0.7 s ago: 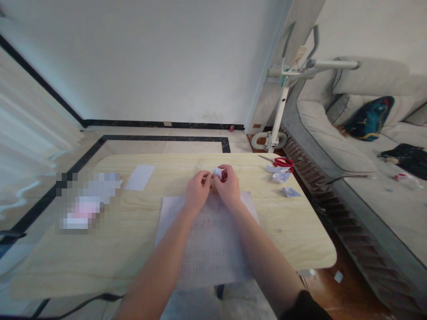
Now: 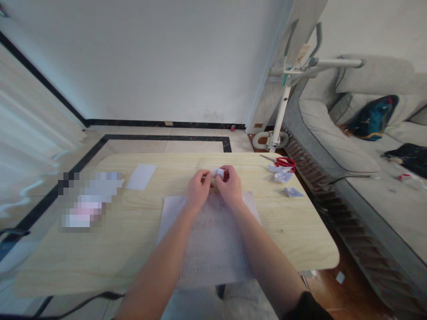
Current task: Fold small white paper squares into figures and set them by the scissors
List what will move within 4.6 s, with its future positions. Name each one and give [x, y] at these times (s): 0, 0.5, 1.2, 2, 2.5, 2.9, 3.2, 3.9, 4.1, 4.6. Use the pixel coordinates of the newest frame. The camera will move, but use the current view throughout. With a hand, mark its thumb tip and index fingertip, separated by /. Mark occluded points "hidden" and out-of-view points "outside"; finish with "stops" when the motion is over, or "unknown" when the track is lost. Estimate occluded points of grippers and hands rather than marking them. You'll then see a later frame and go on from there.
small folded white paper: [218, 172] [218, 171] [216, 170] [209, 168] [212, 175] [215, 170] [213, 170] [213, 173] stops
right hand: [218, 177]/[219, 171] [218, 175]/[219, 169] [216, 173]/[218, 169] [225, 168]/[219, 169] [215, 175]/[212, 173] [218, 171]/[219, 173] [217, 173]/[217, 174] [215, 178]/[214, 174] stops

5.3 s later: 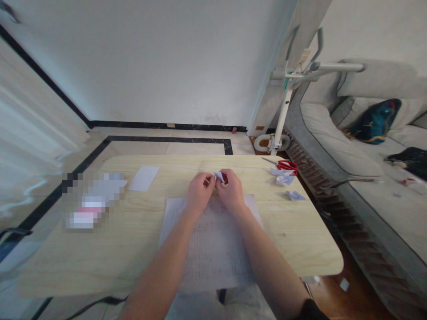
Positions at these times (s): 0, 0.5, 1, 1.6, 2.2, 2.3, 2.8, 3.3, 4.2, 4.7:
right hand: [219, 180]/[218, 175] [219, 180]/[216, 175] [219, 181]/[216, 173] [218, 178]/[219, 174] [219, 175]/[218, 176] [220, 175]/[219, 177] [220, 174]/[219, 177] [220, 175]/[222, 181] [222, 172]/[224, 183] [221, 171]/[220, 177]

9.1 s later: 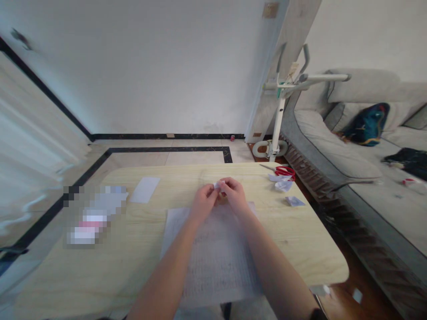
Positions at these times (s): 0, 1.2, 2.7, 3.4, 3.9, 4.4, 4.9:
left hand: [220, 188]/[220, 196] [214, 184]/[215, 187] [213, 184]/[215, 186] [213, 183]/[213, 183] [216, 185]/[215, 185] [217, 185]/[217, 188] [218, 185]/[217, 190]
right hand: [220, 183]/[219, 186] [219, 183]/[220, 184] [218, 184]/[219, 188] [221, 181]/[220, 184] [221, 182]/[223, 178] [221, 181]/[220, 180] [222, 180]/[221, 185]

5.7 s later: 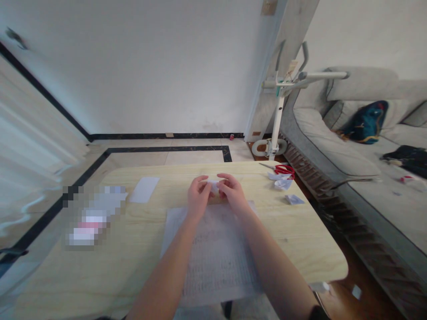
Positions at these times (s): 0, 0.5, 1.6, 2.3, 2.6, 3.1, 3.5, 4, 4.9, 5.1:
left hand: [212, 183]/[208, 178] [214, 181]/[216, 186] [212, 182]/[211, 189] [212, 183]/[214, 186] [214, 183]/[215, 189] [210, 182]/[208, 181] [210, 183]/[211, 179] [211, 183]/[214, 179] [212, 185]/[211, 182] [212, 184]/[210, 182]
right hand: [218, 184]/[217, 179] [218, 183]/[219, 184] [215, 184]/[217, 188] [217, 183]/[216, 186] [218, 184]/[218, 188] [212, 191]/[213, 177] [211, 190]/[210, 179] [215, 184]/[214, 182] [221, 182]/[219, 179] [221, 183]/[220, 179]

